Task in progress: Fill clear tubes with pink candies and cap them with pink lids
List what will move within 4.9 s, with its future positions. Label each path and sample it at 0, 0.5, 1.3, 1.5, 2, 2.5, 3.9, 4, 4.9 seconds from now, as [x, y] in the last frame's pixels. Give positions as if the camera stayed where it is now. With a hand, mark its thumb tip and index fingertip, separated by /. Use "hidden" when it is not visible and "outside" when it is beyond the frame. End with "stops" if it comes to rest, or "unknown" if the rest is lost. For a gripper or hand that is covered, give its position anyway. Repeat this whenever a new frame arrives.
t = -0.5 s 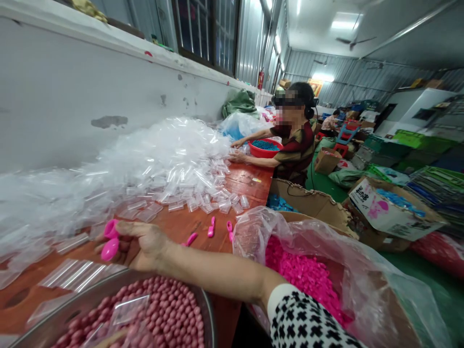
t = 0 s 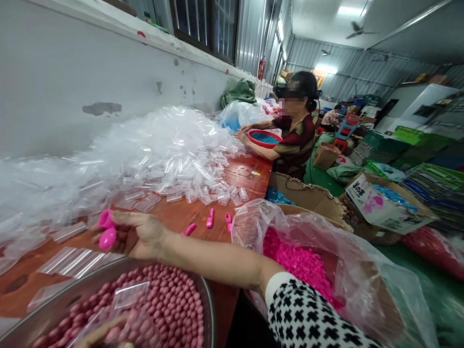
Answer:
clear plastic tube: hidden [108, 341] outside outside outside outside outside outside outside
pink flip lid: [107, 229] [96, 240] [115, 339] outside outside [145, 345] outside outside [146, 302]
right hand: [107, 219]/[100, 218] [94, 228]/[96, 227] [135, 328]/[82, 333] [144, 336]/outside [159, 340]/outside [150, 344]/outside outside outside [149, 313]/[158, 301]

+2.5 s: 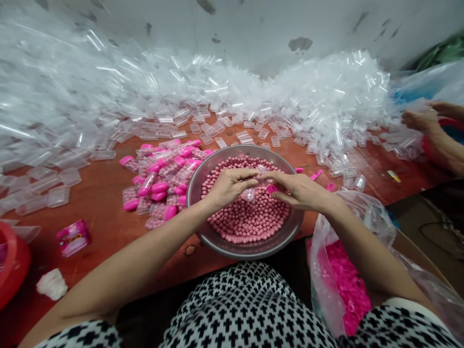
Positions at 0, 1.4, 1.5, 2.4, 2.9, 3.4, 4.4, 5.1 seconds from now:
clear plastic tube: [261, 176] [258, 176] [258, 175] [256, 173] [257, 172] [260, 175] [244, 175] [254, 174]
pink flip lid: [272, 189] [268, 178] [269, 177] [271, 176] [292, 167] [271, 164] [253, 173] [264, 170]
left hand: [262, 183]/[266, 177] [262, 184]/[268, 178] [263, 184]/[267, 179] [261, 178]/[260, 170] [260, 178]/[259, 170] [262, 179]/[265, 171] [254, 175]/[259, 174] [259, 176]/[264, 173]
right hand: [272, 191]/[261, 181] [265, 182]/[262, 172] [265, 183]/[263, 172] [267, 182]/[270, 183] [282, 146]/[274, 154] [272, 169]/[263, 156] [255, 175]/[245, 165] [272, 156]/[259, 166]

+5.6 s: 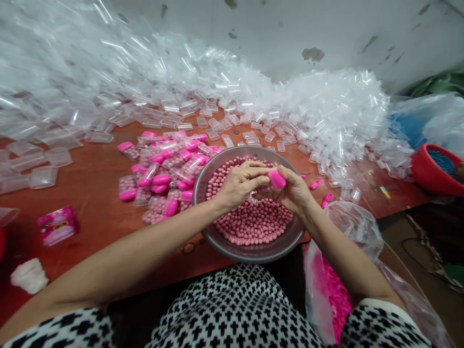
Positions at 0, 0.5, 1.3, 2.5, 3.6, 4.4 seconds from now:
clear plastic tube: [265, 185] [262, 179] hidden [176, 164] stops
pink flip lid: [277, 179] [272, 169] hidden [181, 155] stops
clear plastic tube: hidden hidden [242, 189] hidden [263, 202] [280, 194]
pink flip lid: [316, 184] [316, 184] [316, 184] [316, 184] [318, 198] [301, 193]
left hand: [270, 179]/[275, 178] [271, 176]/[271, 171] [223, 166]/[227, 161] [242, 208]/[239, 215] [270, 208]/[266, 210] [283, 201]/[282, 196]
right hand: [276, 167]/[263, 173] [285, 154]/[259, 171] [285, 176]/[279, 174] [331, 188]/[326, 183] [318, 183]/[312, 177] [295, 196]/[295, 176]

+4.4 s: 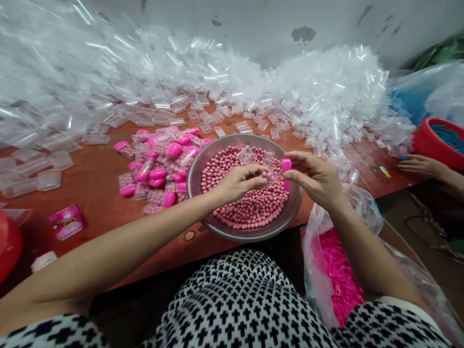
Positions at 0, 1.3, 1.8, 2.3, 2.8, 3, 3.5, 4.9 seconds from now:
clear plastic tube: [269, 176] [262, 179] [258, 181] hidden hidden hidden hidden hidden
pink flip lid: [286, 172] [274, 176] [267, 174] hidden hidden hidden hidden hidden
clear plastic tube: [268, 158] [268, 158] [268, 158] [268, 158] [276, 160] [286, 165] [273, 165] [275, 181]
pink flip lid: [325, 181] [325, 181] [325, 181] [325, 181] [325, 181] [325, 181] [325, 181] [286, 184]
left hand: [271, 182]/[272, 178] [270, 182]/[273, 179] [266, 177]/[270, 176] [226, 144]/[226, 139] [277, 164]/[271, 161] [284, 168]/[281, 163] [278, 161]/[271, 157] [280, 186]/[277, 182]
right hand: [282, 175]/[281, 157] [281, 176]/[270, 171] [266, 166]/[260, 174] [297, 155]/[290, 155] [311, 164]/[305, 162] [292, 170]/[293, 158] [275, 178]/[273, 172] [284, 182]/[276, 173]

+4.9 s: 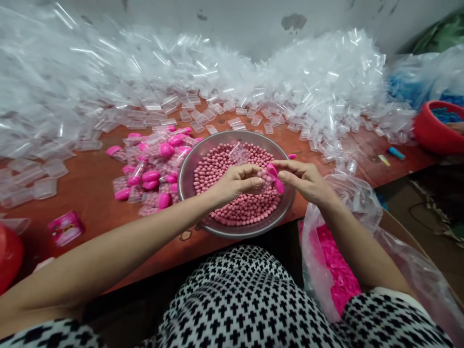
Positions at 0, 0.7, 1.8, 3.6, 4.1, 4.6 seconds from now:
clear plastic tube: [264, 177] [256, 175] [244, 173] hidden [168, 149] [168, 149]
pink flip lid: [276, 179] [275, 182] [260, 168] hidden [183, 152] [183, 152]
clear plastic tube: [238, 154] [238, 154] [238, 154] [238, 154] [238, 154] [249, 158]
left hand: [269, 182]/[267, 177] [254, 178]/[259, 177] [250, 172]/[255, 168] [210, 143]/[213, 143] [235, 157]/[239, 159] unknown
right hand: [273, 176]/[266, 168] [271, 190]/[260, 182] [261, 185]/[256, 163] unknown

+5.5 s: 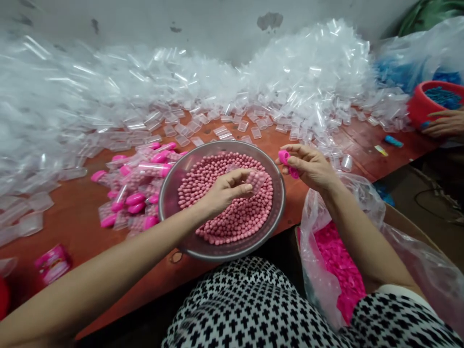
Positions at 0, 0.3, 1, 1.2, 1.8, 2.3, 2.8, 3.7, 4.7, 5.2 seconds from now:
clear plastic tube: [254, 181] [249, 188] [231, 185] [237, 186] [227, 194] [221, 183] [208, 182] hidden hidden hidden
pink flip lid: [288, 162] [259, 174] [261, 188] [255, 179] [241, 191] [242, 174] [233, 165] hidden hidden hidden
left hand: [257, 188]/[257, 176] [255, 192]/[254, 189] [235, 187]/[239, 185] [237, 189]/[243, 183] [235, 192]/[242, 188] [232, 179]/[238, 172] [220, 174]/[225, 168] [167, 159]/[168, 147] unknown
right hand: [284, 160]/[279, 152] [258, 181]/[252, 171] [260, 195]/[248, 189] [253, 183]/[248, 171] [245, 195]/[231, 185] [255, 190]/[250, 171] [223, 154]/[216, 173] [227, 197]/[218, 192] [337, 237]/[345, 241] unknown

